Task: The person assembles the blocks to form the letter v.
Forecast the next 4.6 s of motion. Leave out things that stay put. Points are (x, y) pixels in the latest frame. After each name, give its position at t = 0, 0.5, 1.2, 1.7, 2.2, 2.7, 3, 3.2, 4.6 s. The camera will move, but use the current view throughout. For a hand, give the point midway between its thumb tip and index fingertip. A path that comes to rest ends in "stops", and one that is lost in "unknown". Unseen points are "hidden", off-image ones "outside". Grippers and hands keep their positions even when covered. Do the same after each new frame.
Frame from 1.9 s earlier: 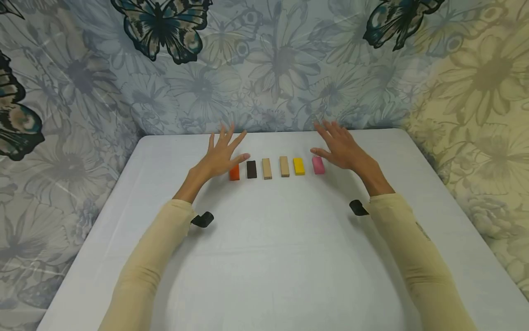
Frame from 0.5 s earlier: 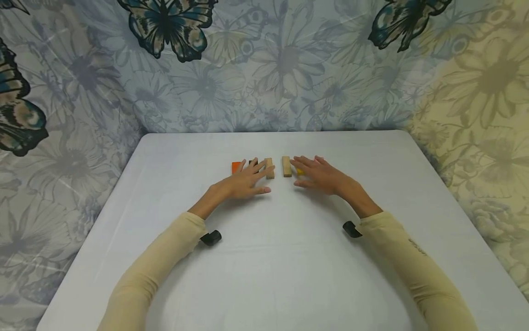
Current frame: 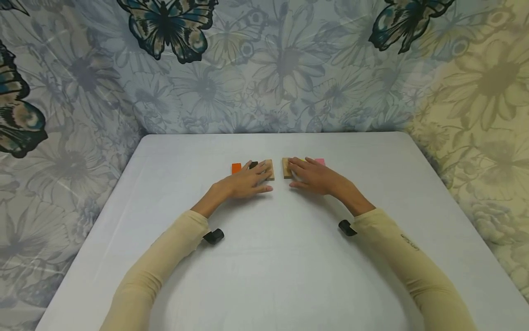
right hand: (296, 176) (294, 181) (293, 184) (291, 183) (292, 184) (292, 182) (292, 184) (292, 184) (311, 171)

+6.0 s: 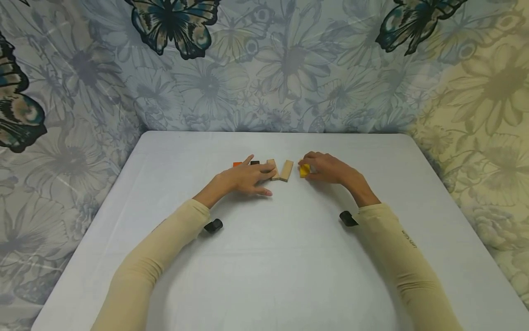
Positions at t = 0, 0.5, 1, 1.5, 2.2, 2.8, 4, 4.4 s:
yellow block: (304, 169) (301, 159) (292, 153) stops
right hand: (311, 173) (307, 160) (297, 154) (298, 156) (298, 158) (299, 159) (309, 158) (321, 164)

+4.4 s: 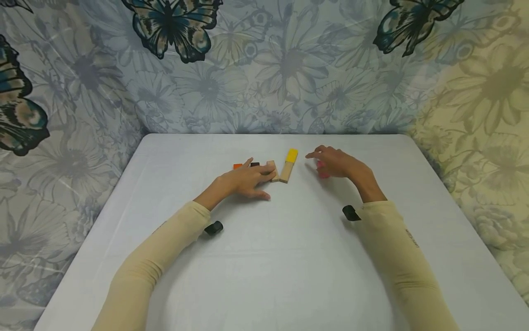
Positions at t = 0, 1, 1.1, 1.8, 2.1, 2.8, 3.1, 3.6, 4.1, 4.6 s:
pink block: (322, 170) (323, 171) (323, 171) (323, 173) (322, 170) (308, 155) (302, 146) (299, 141) stops
right hand: (320, 165) (330, 175) (330, 176) (328, 178) (328, 173) (314, 157) (308, 148) (303, 141) stops

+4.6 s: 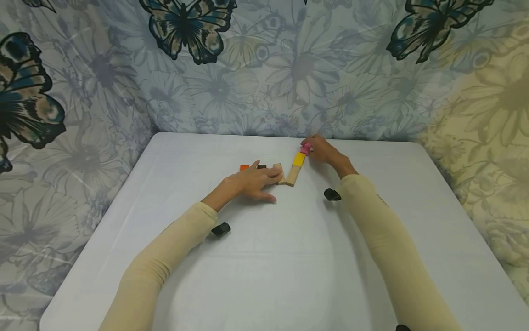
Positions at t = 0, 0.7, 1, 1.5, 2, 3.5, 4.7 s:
right hand: (312, 149) (311, 150) (314, 151) (313, 152) (308, 154) (309, 161) (312, 161)

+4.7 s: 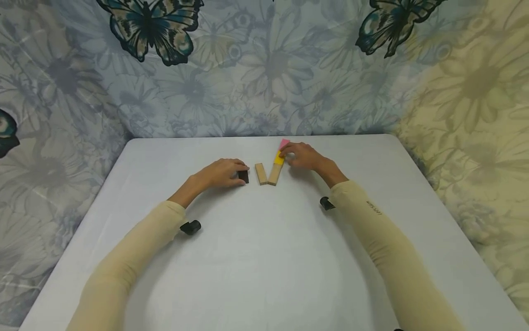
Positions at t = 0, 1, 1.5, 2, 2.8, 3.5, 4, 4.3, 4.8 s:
dark brown block: (243, 175) (247, 162) (255, 156) stops
left hand: (255, 176) (257, 163) (266, 156) (266, 156) (266, 155) (265, 155) (257, 156) (251, 163) (240, 176)

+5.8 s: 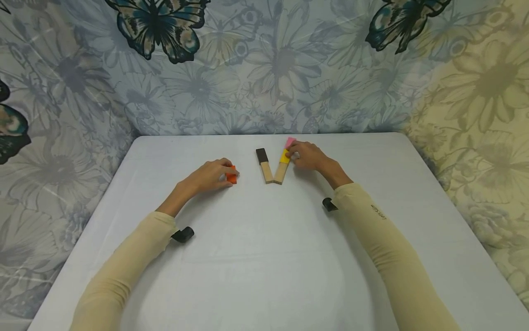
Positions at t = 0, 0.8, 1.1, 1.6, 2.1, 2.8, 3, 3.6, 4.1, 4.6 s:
orange block: (231, 176) (236, 172) (240, 164) (249, 151) (257, 140) stops
left hand: (242, 182) (246, 174) (249, 166) (260, 153) (268, 142) (268, 143) (267, 144) (266, 149) stops

